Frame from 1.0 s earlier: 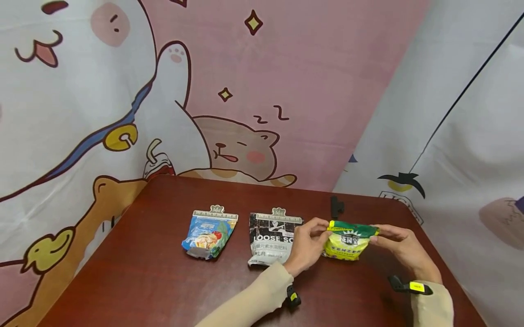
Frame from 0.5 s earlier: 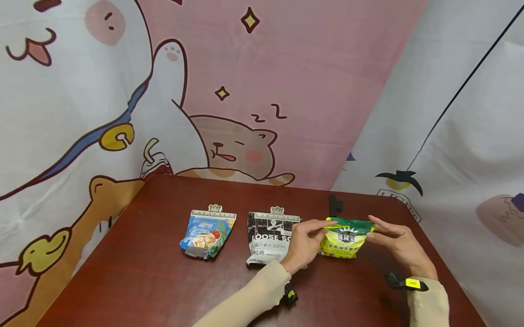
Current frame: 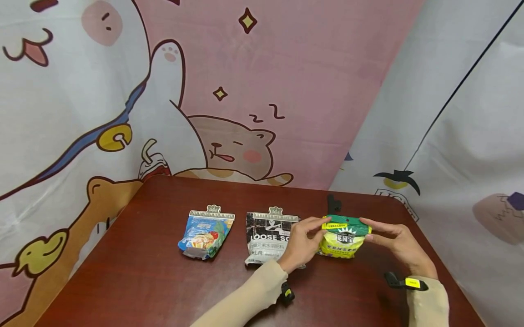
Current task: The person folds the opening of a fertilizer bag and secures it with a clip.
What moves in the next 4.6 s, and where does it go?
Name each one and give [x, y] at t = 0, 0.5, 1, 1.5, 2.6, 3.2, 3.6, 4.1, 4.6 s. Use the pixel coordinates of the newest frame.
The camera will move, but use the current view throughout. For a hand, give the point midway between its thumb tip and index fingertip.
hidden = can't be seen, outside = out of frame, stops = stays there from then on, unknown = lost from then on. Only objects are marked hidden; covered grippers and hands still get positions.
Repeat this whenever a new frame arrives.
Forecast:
left hand: [336, 225] [335, 227] [334, 232] [335, 234] [351, 235] [347, 236] [348, 236] [342, 236] [340, 235]
right hand: [370, 229] [367, 232] [365, 236] [364, 235] [355, 235] [358, 238] [359, 238] [363, 239] [366, 240]

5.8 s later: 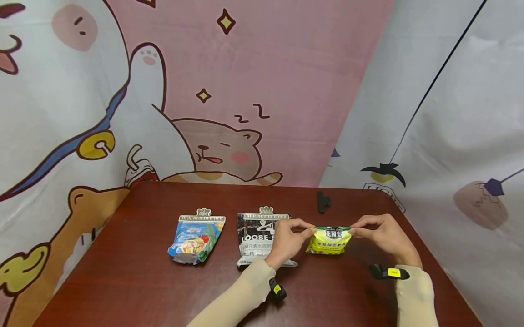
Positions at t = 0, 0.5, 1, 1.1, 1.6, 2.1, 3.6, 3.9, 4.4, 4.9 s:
right hand: [356, 232] [356, 222] [350, 207] [349, 206] [345, 201] [339, 199] stops

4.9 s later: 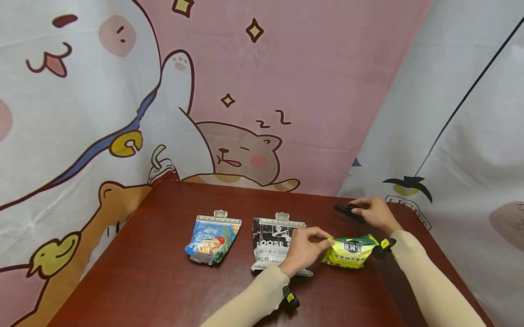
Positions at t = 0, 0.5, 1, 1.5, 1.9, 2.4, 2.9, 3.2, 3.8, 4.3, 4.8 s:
black bag clip: [350, 213] [353, 214] [358, 213] [362, 214] [362, 218] [359, 225] [356, 234] [354, 237] stops
right hand: [357, 208] [362, 209] [369, 207] [373, 208] [372, 212] [370, 219] [367, 229] [365, 233] [362, 236] stops

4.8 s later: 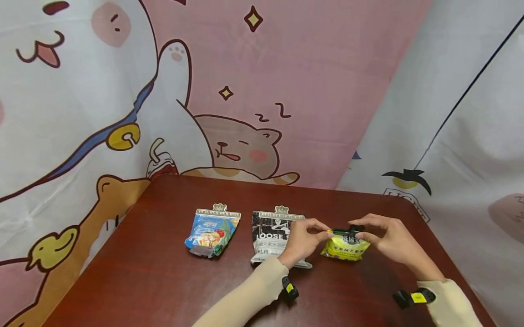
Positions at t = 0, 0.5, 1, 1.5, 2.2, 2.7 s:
black bag clip: [353, 233] [353, 231] [354, 230] [351, 225] [346, 222] [342, 224]
left hand: [339, 233] [340, 231] [340, 231] [339, 227] [334, 224] [330, 226]
right hand: [358, 230] [366, 230] [373, 234] [372, 229] [366, 226] [362, 229]

